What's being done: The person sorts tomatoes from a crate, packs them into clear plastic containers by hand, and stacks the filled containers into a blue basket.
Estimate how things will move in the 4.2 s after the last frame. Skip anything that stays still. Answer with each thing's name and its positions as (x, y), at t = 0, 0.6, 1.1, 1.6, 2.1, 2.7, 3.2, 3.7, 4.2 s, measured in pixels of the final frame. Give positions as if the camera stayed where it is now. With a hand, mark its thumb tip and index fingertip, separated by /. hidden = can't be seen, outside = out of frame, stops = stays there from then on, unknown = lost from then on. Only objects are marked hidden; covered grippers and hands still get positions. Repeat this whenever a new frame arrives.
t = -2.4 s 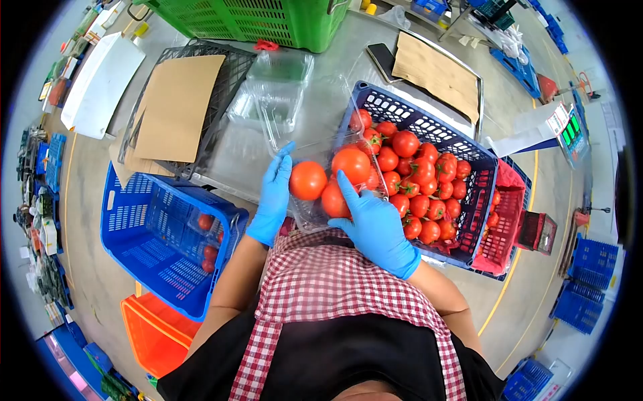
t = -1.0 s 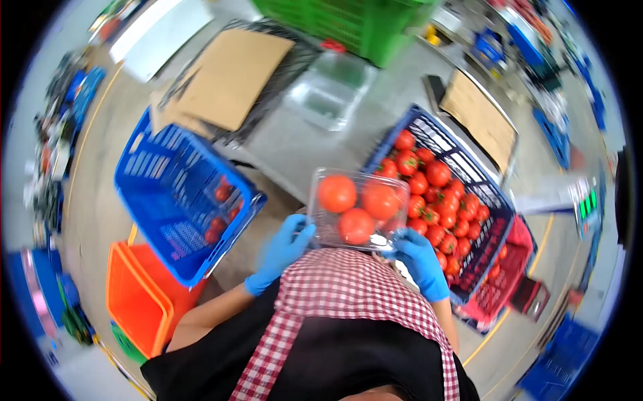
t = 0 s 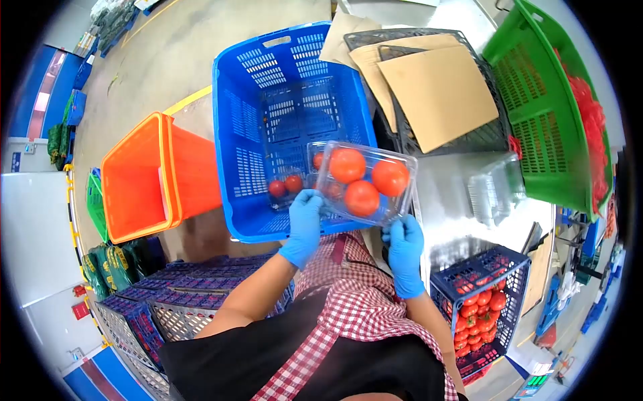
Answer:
clear plastic clamshell container: (364, 182) (324, 158) (329, 164) (330, 163) (305, 156) (293, 159) stops
clear plastic clamshell container: (492, 190) (492, 190) (492, 190) (492, 190) (492, 190) (492, 190) (492, 190) (492, 190) (515, 194)
red tomato: (362, 198) (324, 170) (329, 172) (331, 171) (305, 163) (291, 167) hidden hidden hidden
red tomato: (347, 165) (307, 147) (317, 157) (319, 157) (293, 150) (283, 153) hidden hidden hidden
red tomato: (391, 177) (345, 151) (341, 158) (342, 158) (317, 149) (301, 156) hidden hidden hidden
left hand: (323, 198)/(322, 195) (288, 171)/(288, 168) (306, 172)/(307, 171) (307, 170)/(309, 171) (284, 165)/(284, 164) (280, 165)/(282, 166) (493, 176)/(493, 159) (499, 164)/(498, 156) (518, 168)/(513, 162)
right hand: (394, 221)/(391, 226) (348, 175)/(344, 177) (346, 174)/(343, 174) (348, 173)/(345, 174) (329, 166)/(328, 166) (338, 179)/(336, 180) (487, 316)/(488, 303) (487, 377)/(487, 373) (499, 339)/(517, 332)

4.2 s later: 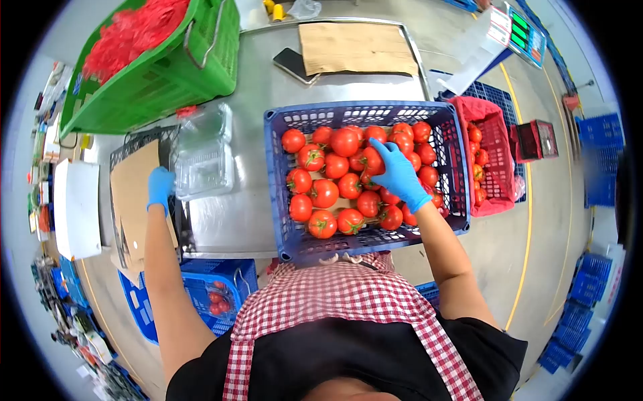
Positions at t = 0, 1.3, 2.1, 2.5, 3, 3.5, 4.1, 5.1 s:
clear plastic clamshell container: (204, 158) (280, 200) (283, 204) (282, 202) (283, 200) (232, 204) (198, 168) (199, 160)
red tomato with green stem: (373, 160) (276, 214) (268, 223) (267, 225) (264, 223) (304, 208) (318, 207) (317, 214)
left hand: (172, 173)/(169, 178) (241, 229)/(232, 218) (236, 217)/(228, 221) (237, 218)/(227, 219) (234, 218)/(228, 222) (205, 218)/(203, 225) (179, 205)/(178, 206) (175, 176)/(171, 178)
right hand: (375, 175)/(374, 141) (275, 234)/(249, 206) (269, 238)/(242, 215) (267, 237)/(244, 216) (269, 241)/(243, 215) (287, 257)/(271, 192) (305, 240)/(296, 193) (303, 238)/(299, 204)

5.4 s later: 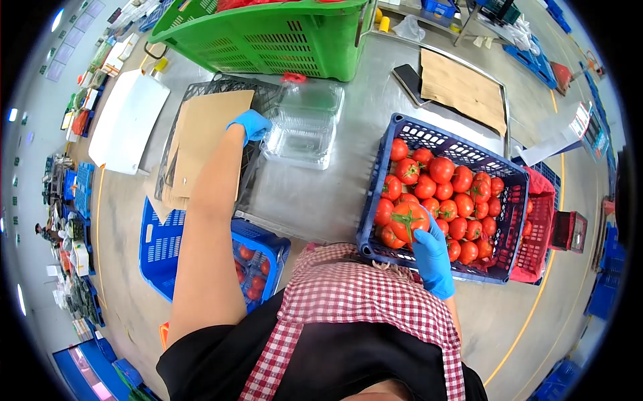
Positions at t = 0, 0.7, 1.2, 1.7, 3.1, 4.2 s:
clear plastic clamshell container: (303, 128) (307, 110) (308, 115) (315, 121) (376, 214) (372, 223)
red tomato with green stem: (409, 222) (408, 221) (404, 223) (405, 223) (355, 217) (348, 219)
red tomato: (441, 169) (441, 169) (441, 169) (441, 169) (435, 205) (375, 218)
left hand: (270, 128)/(265, 130) (276, 121)/(279, 125) (296, 137)/(293, 145) (292, 142)/(292, 150) (356, 241)/(350, 199) (342, 234)/(341, 201)
right hand: (417, 231)/(413, 205) (416, 230)/(411, 205) (413, 231)/(407, 206) (414, 231)/(407, 205) (437, 226)/(442, 177) (493, 236)/(493, 225)

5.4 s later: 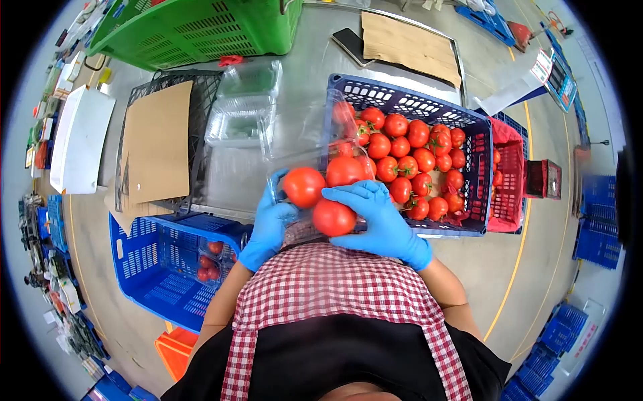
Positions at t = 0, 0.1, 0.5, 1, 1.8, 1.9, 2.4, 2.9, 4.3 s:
clear plastic clamshell container: (321, 190) (320, 190) (321, 191) (318, 188) (328, 204) (329, 204) (330, 204) (274, 218) (190, 240)
red tomato with green stem: (303, 186) (302, 186) (299, 188) (293, 186) (300, 193) (300, 195) (303, 198) (247, 222) hidden
red tomato: (346, 173) (343, 173) (341, 175) (336, 170) (346, 194) (347, 194) (342, 202) (269, 219) hidden
red tomato: (334, 216) (331, 211) (327, 211) (324, 207) (326, 223) (327, 224) (328, 225) (275, 241) hidden
left hand: (294, 206)/(288, 171) (291, 205)/(286, 171) (293, 208)/(288, 170) (292, 216)/(286, 169) (284, 202)/(283, 183) (289, 212)/(284, 194) (284, 239)/(289, 239) (250, 253)/(252, 250) (172, 188)/(167, 180)
right hand: (339, 239)/(329, 193) (337, 232)/(325, 193) (340, 232)/(327, 195) (345, 222)/(328, 198) (362, 214)/(367, 171) (366, 217)/(369, 195) (376, 233)/(367, 235) (314, 244)/(311, 249) (314, 270)/(319, 263)

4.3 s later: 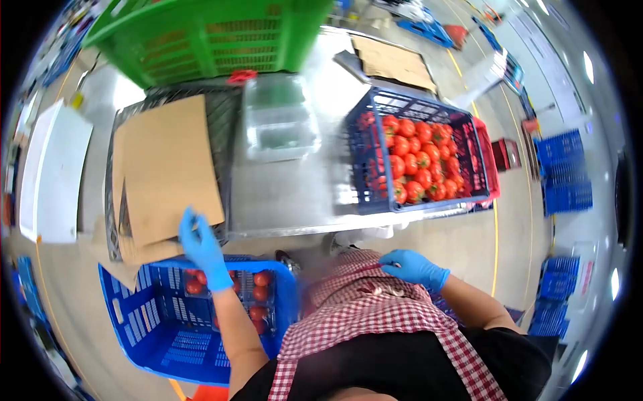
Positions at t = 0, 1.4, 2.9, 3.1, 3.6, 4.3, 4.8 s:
clear plastic clamshell container: (280, 122) (335, 103) (419, 166) (418, 168) (420, 184) (407, 182) (410, 181)
red tomato: hidden (451, 133) (436, 162) (435, 165) (439, 172) (427, 169) (420, 170)
red tomato: hidden (449, 187) (433, 179) (468, 150) (445, 173) (404, 176) (416, 169)
red tomato: hidden hidden (473, 140) (473, 140) (473, 140) (451, 151) (470, 145)
left hand: (201, 218)/(190, 211) (302, 139)/(295, 118) (391, 162)/(389, 162) (394, 165)/(388, 164) (411, 183)/(392, 173) (375, 177)/(372, 175) (380, 170)/(378, 168)
right hand: (384, 270)/(382, 264) (453, 135)/(451, 128) (441, 180)/(436, 170) (483, 158)/(467, 128) (456, 181)/(450, 154) (457, 153)/(450, 141) (487, 146)/(466, 136)

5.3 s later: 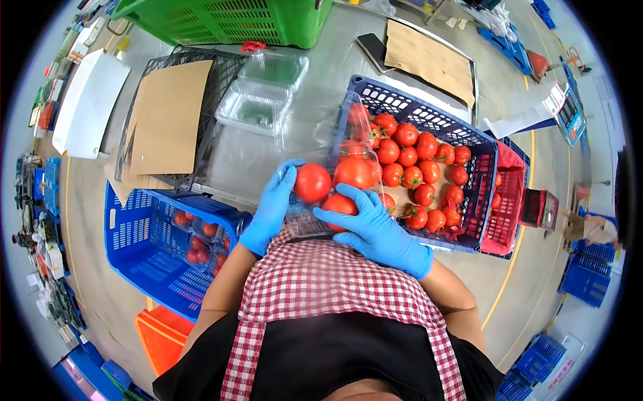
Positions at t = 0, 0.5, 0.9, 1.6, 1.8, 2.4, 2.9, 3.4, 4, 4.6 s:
clear plastic clamshell container: (332, 190) (336, 191) (338, 189) (332, 199) (332, 205) (302, 202) (162, 241) (179, 247) hidden hidden
red tomato: (311, 182) (316, 185) (314, 181) (307, 182) (306, 191) (279, 194) (151, 244) (174, 252) hidden hidden
red tomato: (354, 175) (360, 177) (360, 175) (355, 191) (355, 192) (330, 184) (166, 222) (183, 239) hidden hidden
red tomato: (340, 211) (339, 213) (339, 209) (327, 216) (329, 220) (312, 214) (172, 246) (186, 251) hidden hidden
left hand: (291, 167)/(303, 165) (298, 168)/(310, 165) (301, 162)/(314, 160) (293, 194)/(285, 166) (287, 219)/(287, 208) (268, 229)/(272, 229) (163, 265)/(162, 262) (182, 258)/(183, 262) (230, 106)/(221, 94) (238, 85)/(232, 87)
right hand: (339, 239)/(320, 211) (343, 233)/(339, 194) (365, 211)/(366, 174) (371, 208)/(382, 174) (377, 234)/(373, 228) (354, 223)/(351, 229) (179, 252)/(175, 239) (248, 243)/(259, 236) (303, 244)/(307, 236) (495, 217)/(493, 212)

